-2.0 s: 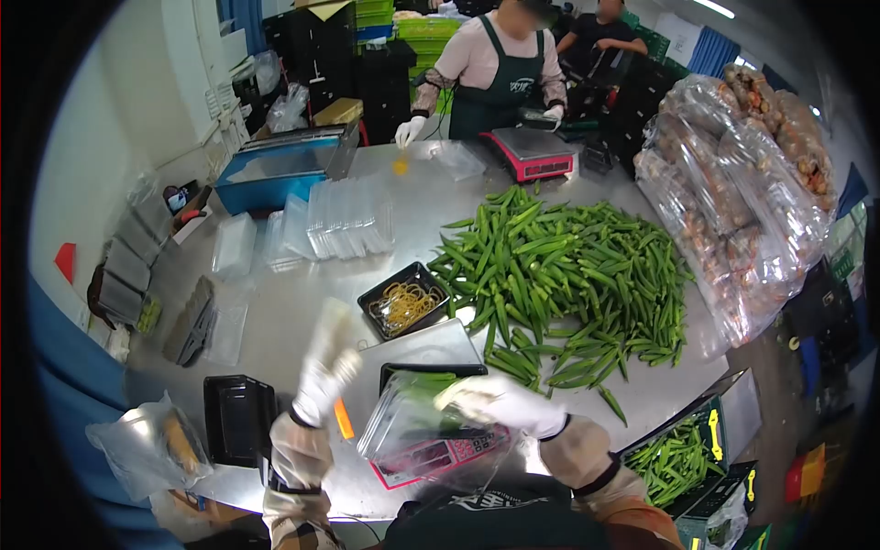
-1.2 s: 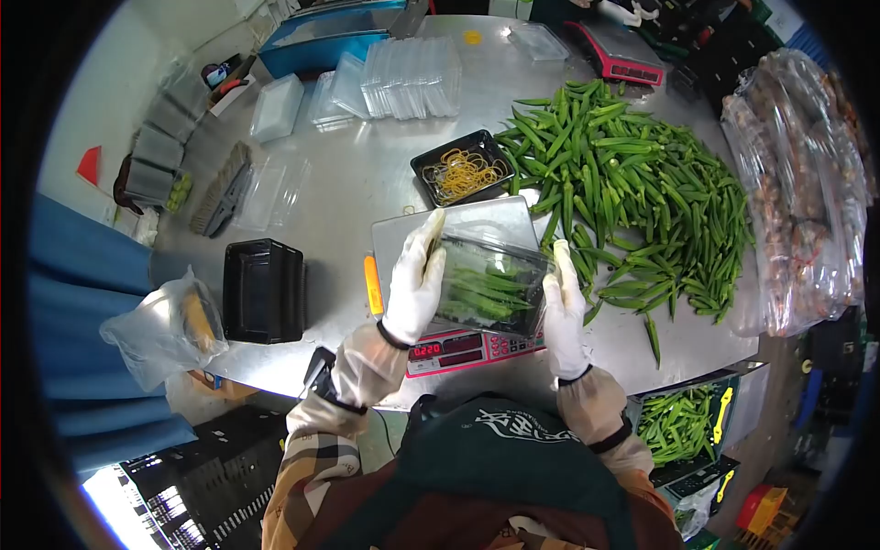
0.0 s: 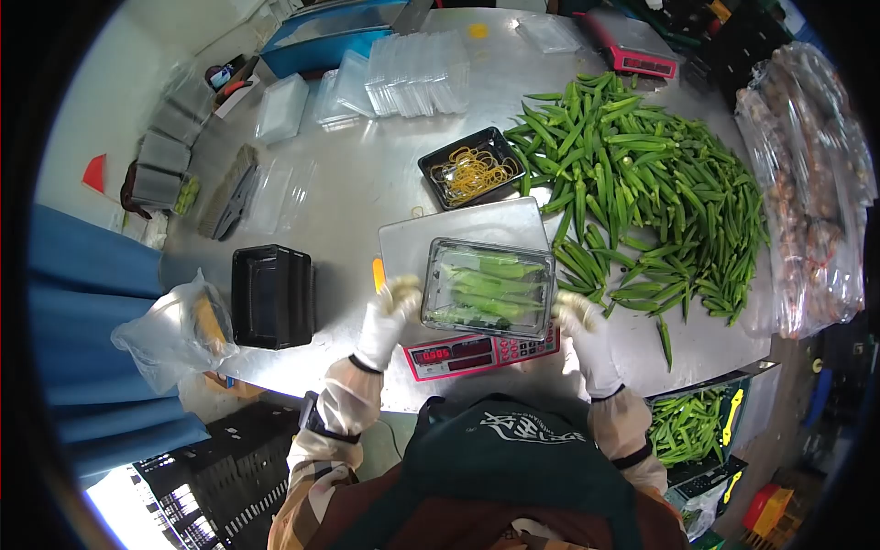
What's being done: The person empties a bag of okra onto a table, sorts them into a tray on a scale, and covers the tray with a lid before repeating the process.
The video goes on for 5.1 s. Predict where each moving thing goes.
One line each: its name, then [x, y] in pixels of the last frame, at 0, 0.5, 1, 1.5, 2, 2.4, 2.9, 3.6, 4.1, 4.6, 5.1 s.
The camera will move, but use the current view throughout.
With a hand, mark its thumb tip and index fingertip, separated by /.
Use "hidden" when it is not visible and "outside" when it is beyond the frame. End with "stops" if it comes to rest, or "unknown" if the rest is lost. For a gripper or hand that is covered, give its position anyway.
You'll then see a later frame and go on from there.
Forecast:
black plastic tray: [490, 289] [493, 293] [489, 302] [417, 269] [459, 246] [493, 307] [578, 355] [512, 139] [499, 75] stops
clear plastic lid: [490, 287] [492, 289] [489, 302] [416, 281] [459, 251] [483, 304] [568, 346] [508, 138] [497, 71] stops
black plastic tray: [270, 296] [270, 296] [270, 296] [270, 296] [270, 296] [270, 296] [270, 296] [270, 296] [270, 296] [272, 295] [426, 260]
left hand: [415, 295]/[413, 276] [429, 335]/[431, 317] [449, 301]/[434, 284] [372, 288]/[385, 264] [416, 280]/[433, 242] [437, 334]/[477, 292] [570, 386]/[574, 311] [517, 133]/[522, 134] [442, 99]/[422, 77] [263, 314]/[263, 313] [410, 314]/[413, 302]
right hand: [565, 310]/[561, 294] [556, 324]/[549, 311] [529, 194]/[528, 183] [523, 162]/[527, 160] [481, 226]/[474, 221] [544, 280]/[533, 277] [714, 284]/[675, 245] [702, 266]/[692, 249] [647, 270]/[638, 264] [625, 337]/[619, 332] [627, 356]/[626, 353]

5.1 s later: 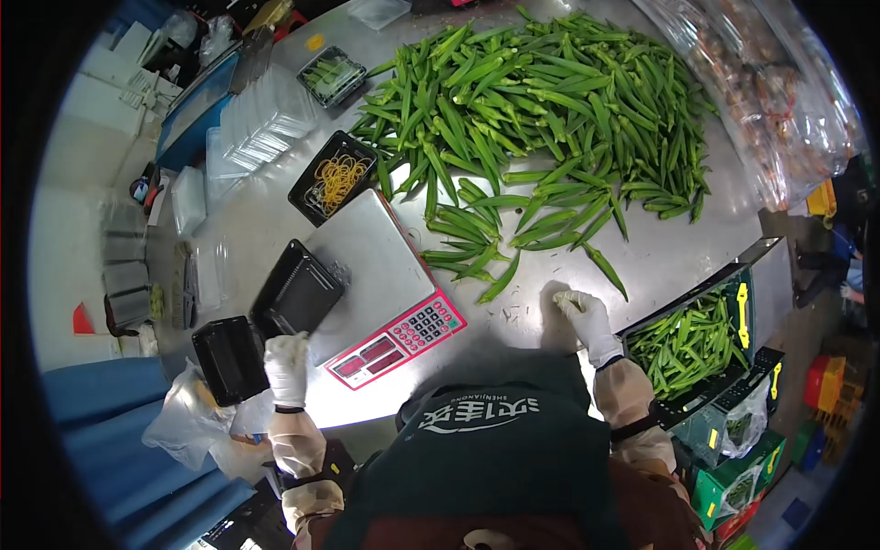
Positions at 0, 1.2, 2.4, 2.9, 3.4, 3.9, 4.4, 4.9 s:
bunch of green okra: hidden [590, 261] [528, 207] [505, 237] [512, 236] [530, 265] [514, 289] [368, 286]
left hand: [296, 344]/[294, 333] [484, 265]/[480, 260] [509, 219]/[509, 195] [468, 216]/[475, 213] [475, 231]/[481, 219] [528, 263]/[538, 246] [469, 258]/[499, 260] [301, 254]/[347, 258]
right hand: [561, 302]/[560, 298] [606, 272]/[611, 255] [560, 199]/[562, 181] [562, 236]/[562, 222] [553, 246]/[552, 221] [575, 274]/[552, 247] [561, 320]/[527, 289] [372, 307]/[356, 292]

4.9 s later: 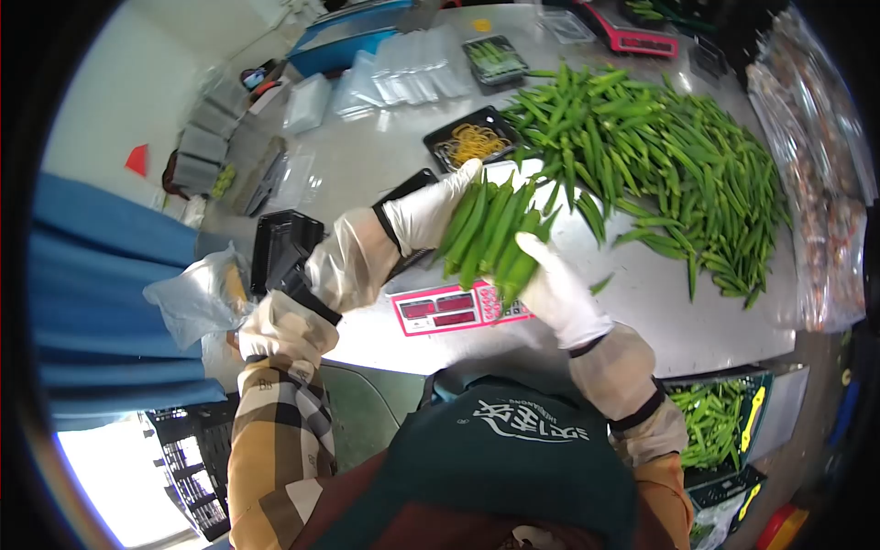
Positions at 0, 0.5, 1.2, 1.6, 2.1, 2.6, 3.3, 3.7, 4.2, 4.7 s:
black plastic tray: [408, 213] [408, 213] [408, 213] [429, 241] [456, 252] stops
bunch of green okra: [492, 234] [408, 226] [408, 226] [430, 238] [456, 252] stops
clear plastic lid: hidden [297, 173] [297, 173] [297, 173] [297, 173] [312, 173] [380, 197] [417, 231] [431, 235] [443, 241]
left hand: [476, 165]/[505, 193] [382, 155]/[392, 176] [327, 219]/[327, 209] [416, 235]/[403, 202] [350, 151]/[342, 143] [316, 181]/[310, 179] [408, 189]/[426, 166] [394, 222]/[380, 188] [400, 241]/[393, 210] [391, 275]/[390, 263]
right hand: [524, 236]/[504, 222] [472, 204]/[463, 209] [467, 188]/[464, 160] [442, 239]/[442, 201] [515, 239]/[512, 211] [555, 229]/[562, 210] [492, 164]/[511, 113] [500, 210]/[512, 180] [498, 219]/[500, 196] [525, 260]/[526, 243]

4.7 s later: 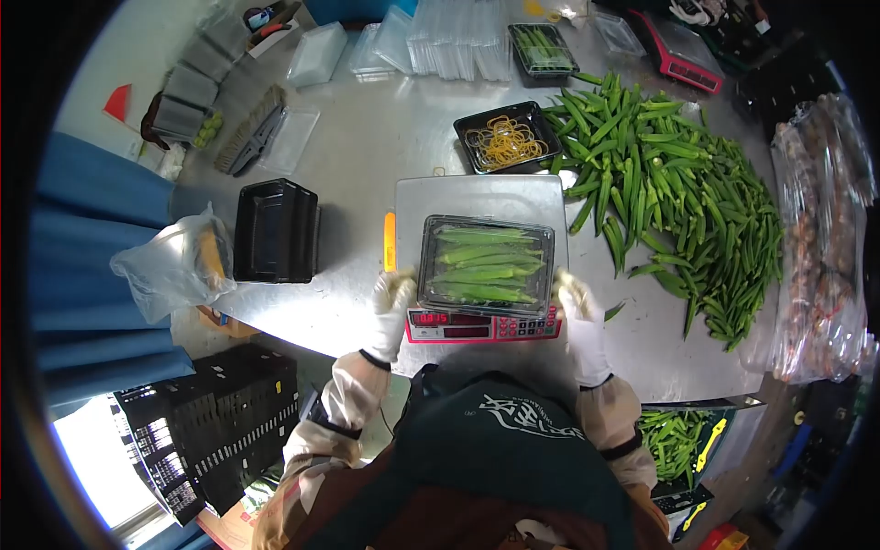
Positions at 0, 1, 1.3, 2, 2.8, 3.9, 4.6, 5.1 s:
black plastic tray: [485, 267] [473, 277] [388, 218] [445, 228] [525, 318] [540, 47] stops
bunch of green okra: [485, 267] [470, 277] [381, 219] [442, 227] [523, 317] [541, 43] stops
clear plastic lid: [485, 265] [473, 274] [381, 215] [442, 226] [526, 317] [541, 42] stops
black plastic tray: [275, 231] [275, 231] [275, 231] [275, 231] [275, 231] [275, 231] [299, 162] [500, 247]
left hand: [410, 284]/[409, 270] [422, 277]/[439, 252] [369, 243]/[387, 232] [406, 239]/[434, 216] [535, 325]/[544, 259] [294, 171]/[283, 163] [315, 221]/[315, 223] [330, 118]/[314, 106]
right hand: [561, 293]/[563, 273] [507, 185]/[506, 187] [476, 142]/[477, 141] [487, 185]/[474, 182] [685, 277]/[644, 229] [637, 242]/[624, 239] [624, 329]/[614, 326] [610, 292]/[601, 295]

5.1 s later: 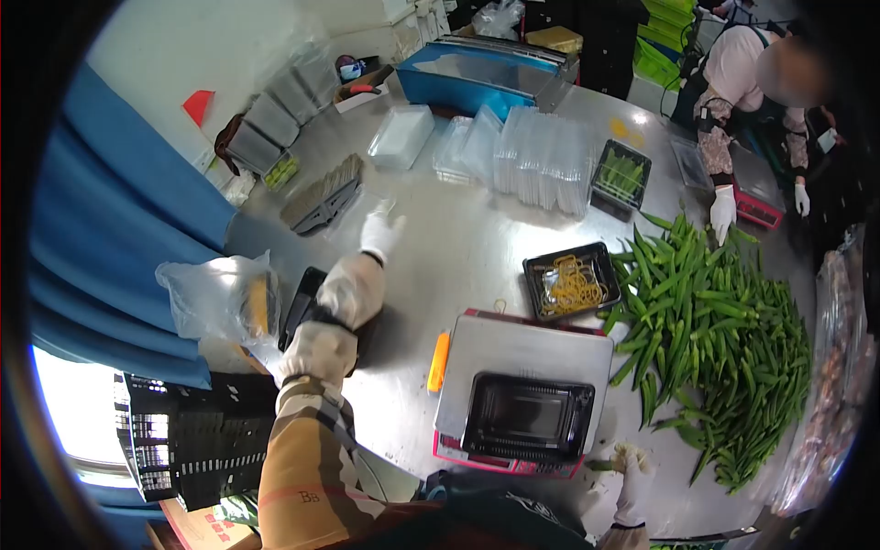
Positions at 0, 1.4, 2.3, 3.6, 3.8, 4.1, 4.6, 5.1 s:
stack of clear plastic lids: [400, 137] [425, 227] stops
single green okra pod: hidden [653, 399] [680, 412] hidden hidden hidden hidden hidden
bunch of green okra: hidden hidden hidden [720, 459] [720, 459] [679, 462] [658, 463] [662, 462]
left hand: [405, 224]/[391, 206] [414, 267]/[417, 249] [642, 438]/[647, 420] outside [695, 468]/[707, 448] [644, 488]/[663, 466] [601, 464]/[614, 451] [636, 449]/[655, 445]
right hand: [630, 450]/[621, 450] [628, 476]/[627, 469] [672, 428]/[676, 419] [752, 532]/[766, 518] [726, 476]/[742, 459] [669, 463]/[695, 440] [690, 499]/[696, 490] [688, 470]/[699, 460]

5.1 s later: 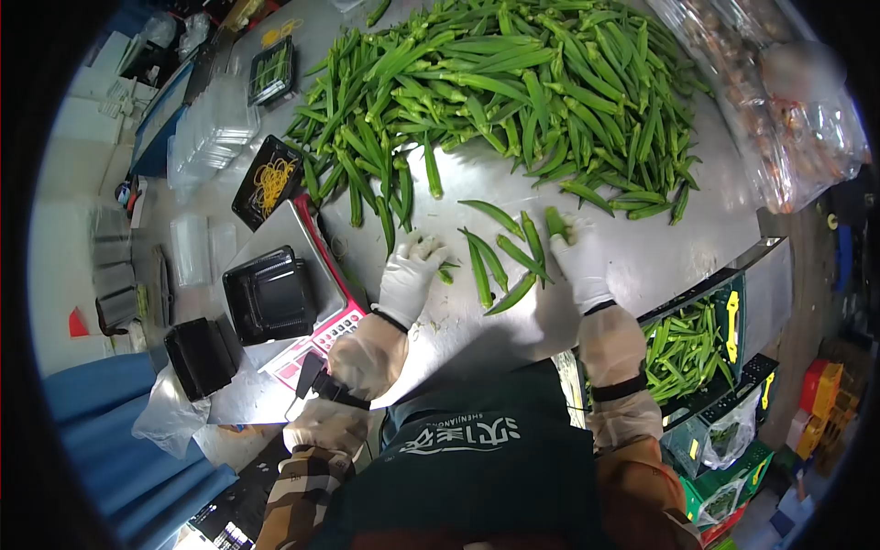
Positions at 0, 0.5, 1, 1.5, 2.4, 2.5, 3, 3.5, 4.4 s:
bunch of green okra: [509, 254] [510, 255] [465, 274] [468, 243] [435, 157] [455, 156] [467, 249] [284, 295] [268, 300]
left hand: [424, 269]/[440, 249] [465, 269]/[487, 253] [456, 294]/[465, 263] [475, 260]/[479, 231] [440, 173]/[429, 160] [446, 169]/[435, 155] [414, 231]/[461, 228] [243, 301]/[275, 271] [195, 381]/[203, 367]
right hand: [555, 240]/[564, 220] [558, 235]/[572, 212] [552, 253]/[555, 234] [520, 317]/[527, 299] [565, 224]/[580, 208] [547, 232]/[556, 218] [489, 241]/[477, 228] [272, 313]/[263, 278] [351, 147]/[368, 124]

